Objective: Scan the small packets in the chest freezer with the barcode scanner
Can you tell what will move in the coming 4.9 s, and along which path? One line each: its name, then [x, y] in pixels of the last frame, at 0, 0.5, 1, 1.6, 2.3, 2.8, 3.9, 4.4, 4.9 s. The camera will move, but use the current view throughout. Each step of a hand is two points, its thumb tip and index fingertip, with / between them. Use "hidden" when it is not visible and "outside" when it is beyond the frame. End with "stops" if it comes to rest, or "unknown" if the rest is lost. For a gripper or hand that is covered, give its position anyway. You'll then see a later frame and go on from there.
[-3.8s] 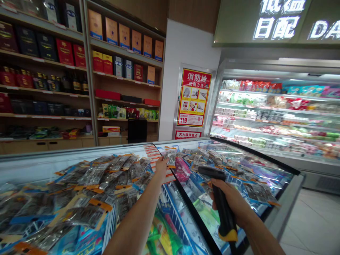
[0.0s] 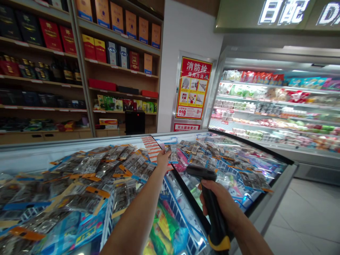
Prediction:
black and yellow barcode scanner: [211, 205] [211, 207] [213, 205] [214, 202] [236, 194] [257, 199] [251, 197] [250, 199] [245, 202]
small clear packet with blue trim: [171, 152] [171, 153] [171, 153] [170, 153] [142, 151] [146, 161] stops
left hand: [172, 151]/[170, 150] [172, 151]/[170, 151] [171, 151]/[170, 150] [171, 151]/[170, 151] [140, 151]/[140, 146] [182, 154]/[183, 148] [191, 165]/[186, 152] [191, 166]/[192, 150] [187, 160]/[184, 148]
right hand: [202, 180]/[200, 190] [202, 183]/[200, 193] [203, 179]/[203, 189] [204, 178]/[202, 188] [227, 175]/[226, 181] [246, 178]/[245, 184] [241, 177]/[239, 183] [239, 177]/[236, 184] [233, 178]/[230, 186]

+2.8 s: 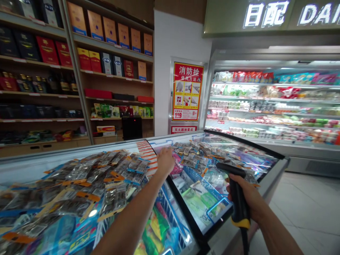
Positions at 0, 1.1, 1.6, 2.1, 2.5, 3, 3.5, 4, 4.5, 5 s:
black and yellow barcode scanner: [237, 193] [230, 192] [227, 194] [223, 196] [196, 196] [189, 195] [192, 200] [194, 202] [211, 187] [230, 186]
small clear packet with blue trim: hidden hidden hidden [172, 157] [160, 156] [160, 157] [160, 156] [160, 156] [151, 153] [141, 161]
left hand: [172, 156]/[173, 150] [183, 166]/[178, 154] [182, 167]/[182, 151] [178, 161]/[175, 150] [158, 152]/[157, 148] [158, 152]/[156, 148] [158, 152]/[156, 147] [158, 151]/[156, 147] [150, 152]/[148, 146] [164, 153]/[163, 146]
right hand: [228, 175]/[227, 181] [221, 174]/[221, 180] [218, 174]/[217, 181] [213, 175]/[211, 182] [189, 175]/[187, 184] [183, 175]/[181, 184] [183, 177]/[182, 187] [186, 178]/[184, 188] [203, 170]/[202, 177] [223, 170]/[223, 177]

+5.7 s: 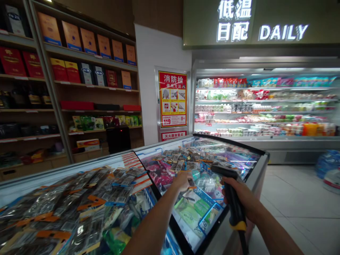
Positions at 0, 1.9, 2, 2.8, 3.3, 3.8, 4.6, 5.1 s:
black and yellow barcode scanner: [232, 196] [173, 207] [174, 205] [177, 202] [180, 202] [177, 203] [174, 190] [170, 207]
small dark snack packet with orange trim: [190, 183] [141, 164] [141, 164] [139, 164] [138, 164] [138, 165] [142, 173] [133, 168]
left hand: [190, 185]/[194, 183] [140, 173]/[137, 157] [140, 174]/[138, 158] [137, 175]/[136, 158] [136, 174]/[135, 158] [136, 174]/[135, 158] [143, 163]/[143, 161] [137, 164]/[137, 163]
right hand: [222, 177]/[222, 183] [166, 182]/[165, 195] [167, 182]/[166, 194] [169, 179]/[168, 191] [171, 181]/[171, 191] [168, 183]/[168, 193] [167, 178]/[169, 180] [161, 186]/[162, 198]

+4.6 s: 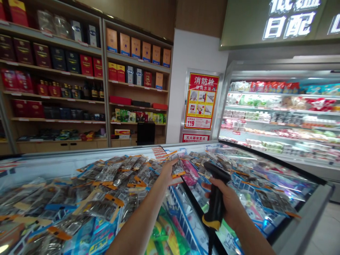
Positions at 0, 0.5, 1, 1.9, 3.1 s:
black and yellow barcode scanner: [216, 193] [218, 209] [220, 214] [214, 211] [222, 213]
small dark snack packet with orange trim: [177, 168] [168, 161] stops
left hand: [179, 159]/[178, 157] [172, 158]/[171, 157] unknown
right hand: [209, 178]/[210, 182] [207, 185]/[207, 197] [207, 188]/[208, 200] [203, 185]/[203, 196] [210, 188]/[208, 197]

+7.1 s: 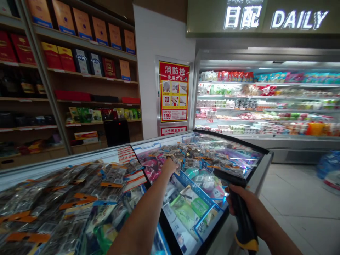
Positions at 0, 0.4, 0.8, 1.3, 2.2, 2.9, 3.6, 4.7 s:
black and yellow barcode scanner: [239, 206] [193, 213] [161, 212] [153, 210] [160, 218] [162, 222] [161, 222] [164, 216]
small clear packet with pale yellow trim: [175, 164] [147, 157] [133, 161] stops
left hand: [177, 166]/[173, 163] [149, 156]/[149, 154] [133, 159]/[134, 156] [132, 160]/[133, 156] stops
right hand: [229, 184]/[227, 191] [183, 186]/[183, 196] [152, 185]/[152, 197] [146, 183]/[145, 196] [150, 191]/[150, 205] [152, 195]/[152, 209] [152, 192]/[152, 204] [154, 188]/[155, 201]

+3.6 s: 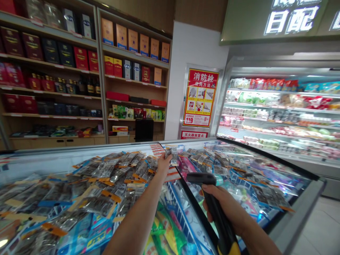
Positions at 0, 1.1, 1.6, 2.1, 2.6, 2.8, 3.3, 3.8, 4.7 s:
black and yellow barcode scanner: [214, 211] [216, 207] [218, 206] [217, 204] [226, 203] [230, 203] [271, 203] [309, 221] [305, 214]
small clear packet with pale yellow trim: [172, 156] [171, 155] [171, 156] [171, 156] [164, 152] [149, 150] [140, 164] stops
small dark snack packet: hidden hidden hidden hidden hidden hidden hidden [223, 174] [212, 178]
left hand: [173, 155]/[172, 153] [172, 156]/[171, 153] [172, 156]/[172, 154] [172, 155]/[171, 153] [165, 152]/[162, 149] [151, 151]/[149, 150] [169, 152]/[166, 145] [230, 178]/[230, 171] [213, 181]/[206, 172]
right hand: [203, 184]/[202, 195] [205, 182]/[205, 193] [207, 180]/[207, 191] [206, 180]/[206, 191] [215, 180]/[214, 189] [219, 179]/[219, 189] [257, 181]/[258, 188] [292, 197]/[292, 204] [283, 189]/[286, 197]

